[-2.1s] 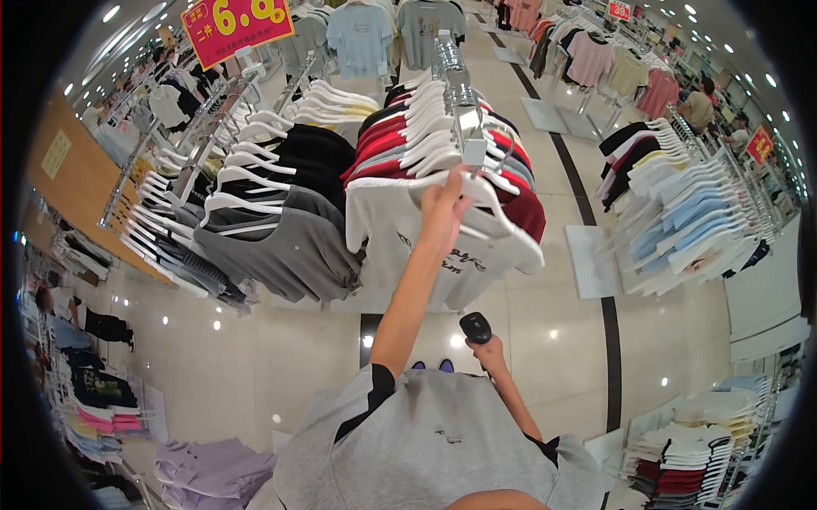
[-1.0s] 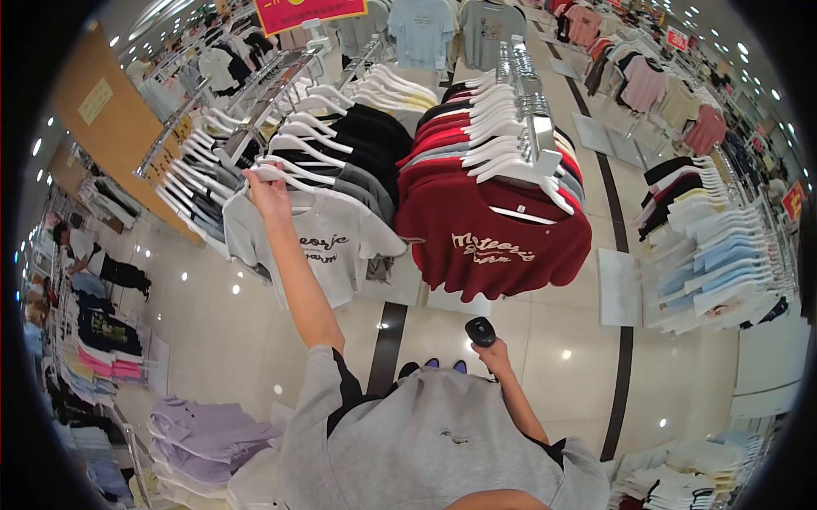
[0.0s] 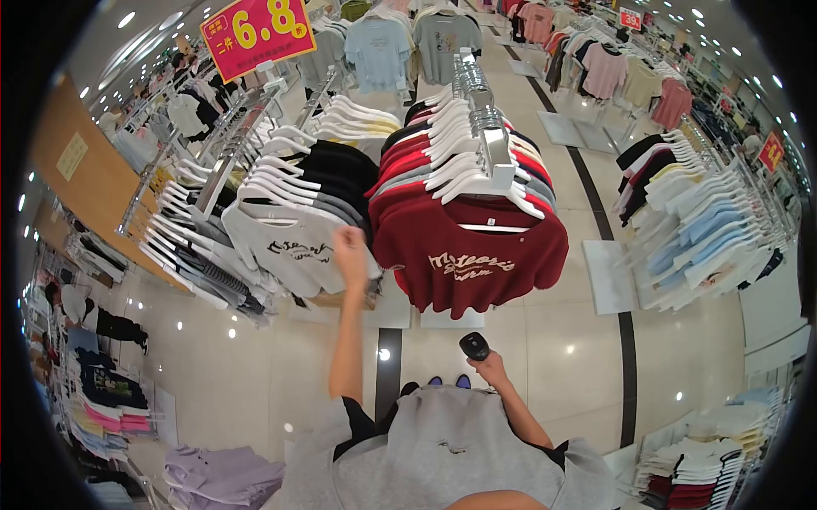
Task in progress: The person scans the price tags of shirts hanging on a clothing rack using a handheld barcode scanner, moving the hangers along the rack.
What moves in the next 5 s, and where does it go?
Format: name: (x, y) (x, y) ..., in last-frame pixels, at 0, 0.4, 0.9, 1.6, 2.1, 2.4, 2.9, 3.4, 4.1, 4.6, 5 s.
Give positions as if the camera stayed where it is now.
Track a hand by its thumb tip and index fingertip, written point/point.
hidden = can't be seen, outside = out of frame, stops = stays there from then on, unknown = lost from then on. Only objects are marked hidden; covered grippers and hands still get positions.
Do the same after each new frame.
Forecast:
black handheld barcode scanner: (474, 346) (529, 315) (558, 260) (500, 338) (515, 339) (512, 361) (451, 385) (461, 383) (476, 387) (514, 386) (518, 376)
maroon lettered T-shirt on hanger: (471, 259) (471, 259) (472, 261) (468, 270) (467, 277) (458, 287) (463, 278) (463, 281) (467, 268) (478, 275) (482, 271)
left hand: (358, 229)/(355, 232) (413, 222)/(383, 205) (425, 259)/(407, 251) (469, 351)/(470, 346) (436, 390)/(447, 370) (382, 377)/(386, 371) (457, 402)/(464, 385) (465, 389)/(474, 375) (455, 363)/(461, 369) (484, 228)/(486, 212) (463, 183)/(482, 194)
right hand: (468, 358)/(475, 358) (514, 323)/(534, 304) (541, 265)/(545, 255) (492, 348)/(492, 341) (504, 337)/(503, 330) (501, 360)/(504, 349) (446, 402)/(449, 392) (450, 400)/(453, 388) (469, 402)/(472, 404) (504, 397)/(506, 402) (508, 388)/(509, 390)

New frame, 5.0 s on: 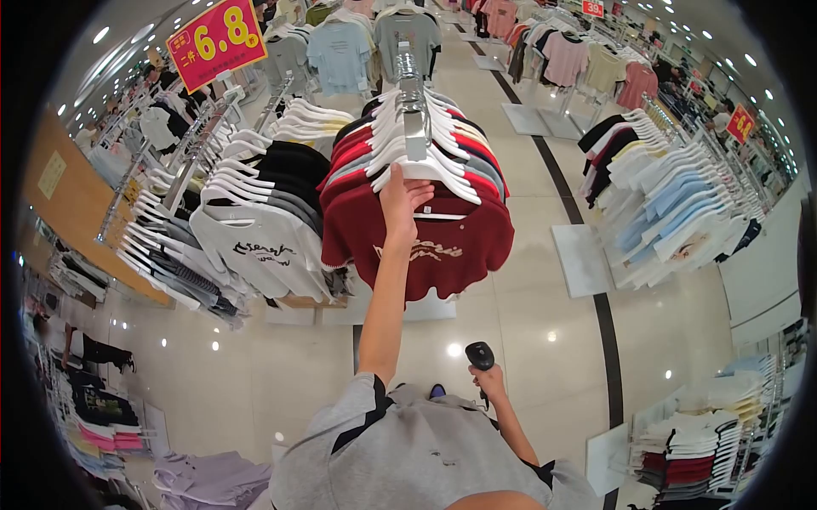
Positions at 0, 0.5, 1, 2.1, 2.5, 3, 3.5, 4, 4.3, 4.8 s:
black handheld barcode scanner: (480, 356) (451, 327) (396, 306) (419, 290) (484, 277) (448, 270) (471, 269) (464, 273) (465, 272) (448, 295)
maroon lettered T-shirt on hanger: (420, 246) (395, 237) (341, 263) (263, 253) stops
maroon lettered T-shirt on hanger: hidden hidden (420, 245) (420, 245) (421, 252) (412, 257) (423, 251) (422, 250) (431, 254) (431, 258)
left hand: (392, 164)/(416, 173) (386, 178)/(414, 193) (239, 210)/(262, 200) (255, 207)/(253, 212) (433, 276)/(428, 267) (440, 304)/(421, 287) (438, 288)/(436, 272) (424, 264)/(448, 263) (436, 278)/(459, 290) (431, 285)/(438, 292)
right hand: (472, 368)/(473, 371) (440, 339)/(443, 342) (392, 311)/(398, 306) (412, 302)/(416, 301) (469, 279)/(471, 278) (433, 276)/(436, 270) (451, 277)/(462, 265) (449, 287)/(457, 271) (457, 285)/(463, 278) (445, 308)/(452, 306)

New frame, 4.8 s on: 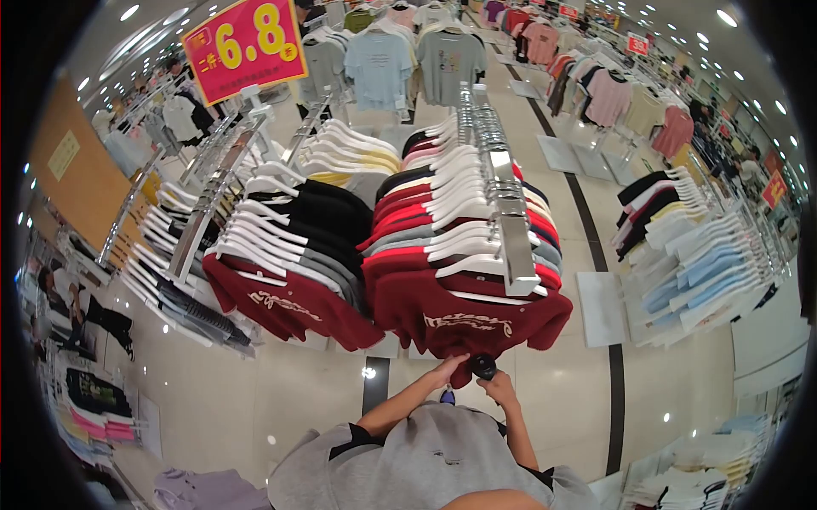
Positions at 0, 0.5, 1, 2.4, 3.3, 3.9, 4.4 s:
black handheld barcode scanner: (484, 367) (490, 355) (498, 358) (502, 364) (513, 353) (503, 350) (510, 352)
left hand: (465, 350)/(470, 355) (468, 363)/(472, 356) (463, 331)/(456, 326) (471, 364)/(470, 366) (497, 329)/(488, 340) (474, 331)/(480, 317) (471, 343)/(470, 325)
right hand: (480, 381)/(486, 378) (482, 366)/(484, 365) (490, 364)/(494, 359) (493, 379)/(498, 374) (503, 363)/(507, 349) (488, 364)/(494, 359) (495, 361)/(498, 361)

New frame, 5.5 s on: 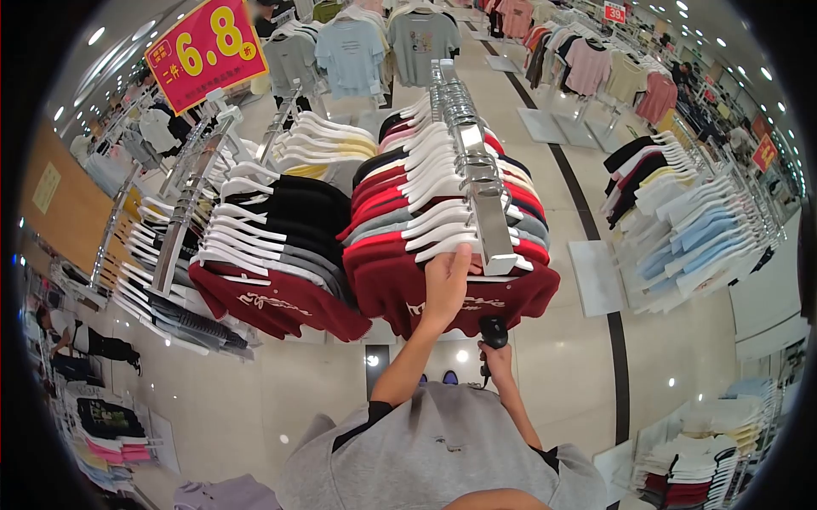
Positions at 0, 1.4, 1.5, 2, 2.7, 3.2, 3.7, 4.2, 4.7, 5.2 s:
black handheld barcode scanner: (493, 331) (472, 337) (471, 339) (461, 338) (531, 321) (532, 287) (518, 308) (512, 330) (525, 340) (483, 342)
maroon lettered T-shirt on hanger: (456, 296) (308, 329) (289, 333) (274, 309) stops
left hand: (466, 245)/(477, 258) (193, 297)/(208, 276) (192, 293)/(201, 267) (192, 269)/(201, 252) (406, 264)/(364, 247) (373, 270)/(344, 266) (432, 334)/(427, 331) (489, 333)/(480, 303) (481, 335)/(480, 328) (475, 314)/(476, 309)
right hand: (480, 344)/(482, 343) (463, 351)/(466, 352) (462, 352)/(465, 352) (451, 352)/(455, 353) (514, 322)/(517, 319) (515, 291)/(524, 281) (501, 312)/(511, 301) (497, 342)/(502, 330) (512, 352)/(525, 339) (469, 356)/(471, 345)

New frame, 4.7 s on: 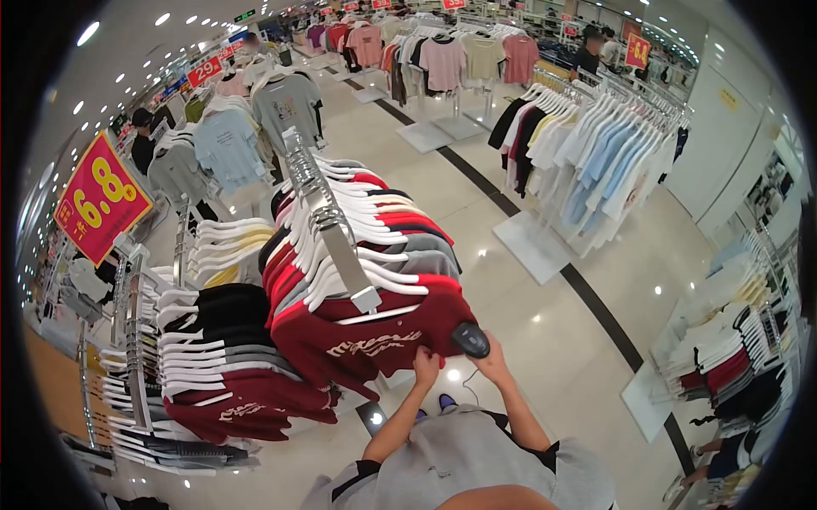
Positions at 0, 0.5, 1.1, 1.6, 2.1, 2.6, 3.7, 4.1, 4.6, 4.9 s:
black handheld barcode scanner: (470, 340) (437, 360) (442, 355) (459, 372) (475, 403) (459, 400) (442, 403) (437, 406) (410, 332) (387, 300)
maroon lettered T-shirt on hanger: (374, 342) (382, 335) (382, 335) (388, 338) (390, 330) (392, 337) (379, 351) (376, 356) (366, 357) (364, 373)
left hand: (437, 353)/(432, 348) (416, 339)/(416, 334) (429, 389)/(420, 377) (427, 391)/(418, 386) (463, 394)/(458, 390) (447, 395)/(450, 393) (421, 388)/(412, 376) (414, 387)/(407, 376) (415, 396)/(409, 390) (411, 389)/(411, 385)
right hand: (464, 356)/(470, 339) (432, 377)/(429, 366) (431, 370)/(434, 356) (445, 384)/(448, 374) (478, 417)/(478, 416) (459, 413)/(459, 405) (444, 418)/(447, 412) (441, 417)/(444, 409) (395, 347)/(393, 310) (378, 297)/(367, 283)

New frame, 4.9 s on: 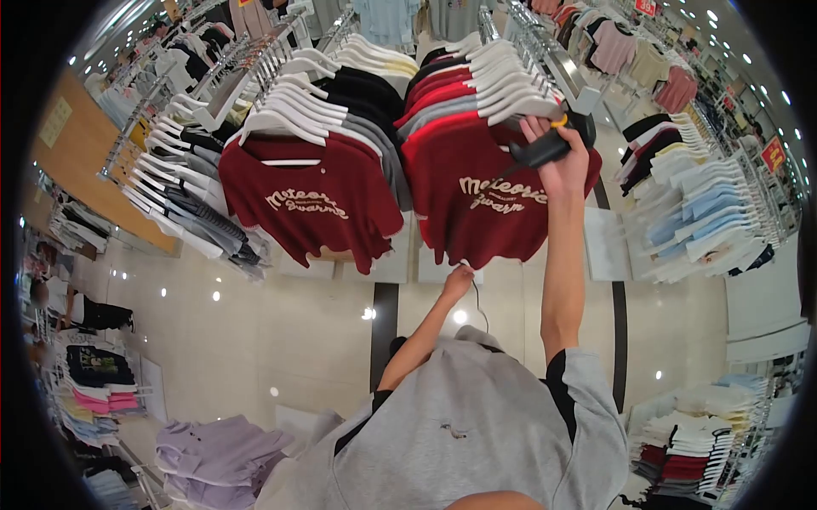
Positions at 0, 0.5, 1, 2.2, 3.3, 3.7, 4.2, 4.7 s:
black handheld barcode scanner: (566, 136) (574, 219) (485, 261) (504, 284) (542, 254) (525, 244) (536, 221) (530, 239)
maroon lettered T-shirt on hanger: (498, 191) (506, 230) (468, 264) (308, 209) stops
bright red graphic T-shirt on hanger: (440, 127) (440, 127) (440, 127) (440, 127) (517, 208) (491, 239) (488, 204) (492, 198)
left hand: (470, 272)/(470, 270) (512, 245)/(507, 244) (453, 198)/(469, 197) (467, 170)/(455, 158) (473, 251)/(480, 247) (418, 273)/(431, 271) (414, 297)/(415, 298) (456, 297)/(449, 289)
right hand: (563, 127)/(555, 115) (551, 231)/(556, 186) (478, 283)/(487, 230) (488, 300)/(488, 297) (532, 262)/(534, 248) (514, 248)/(515, 238) (523, 223)/(526, 218) (514, 246)/(518, 237)

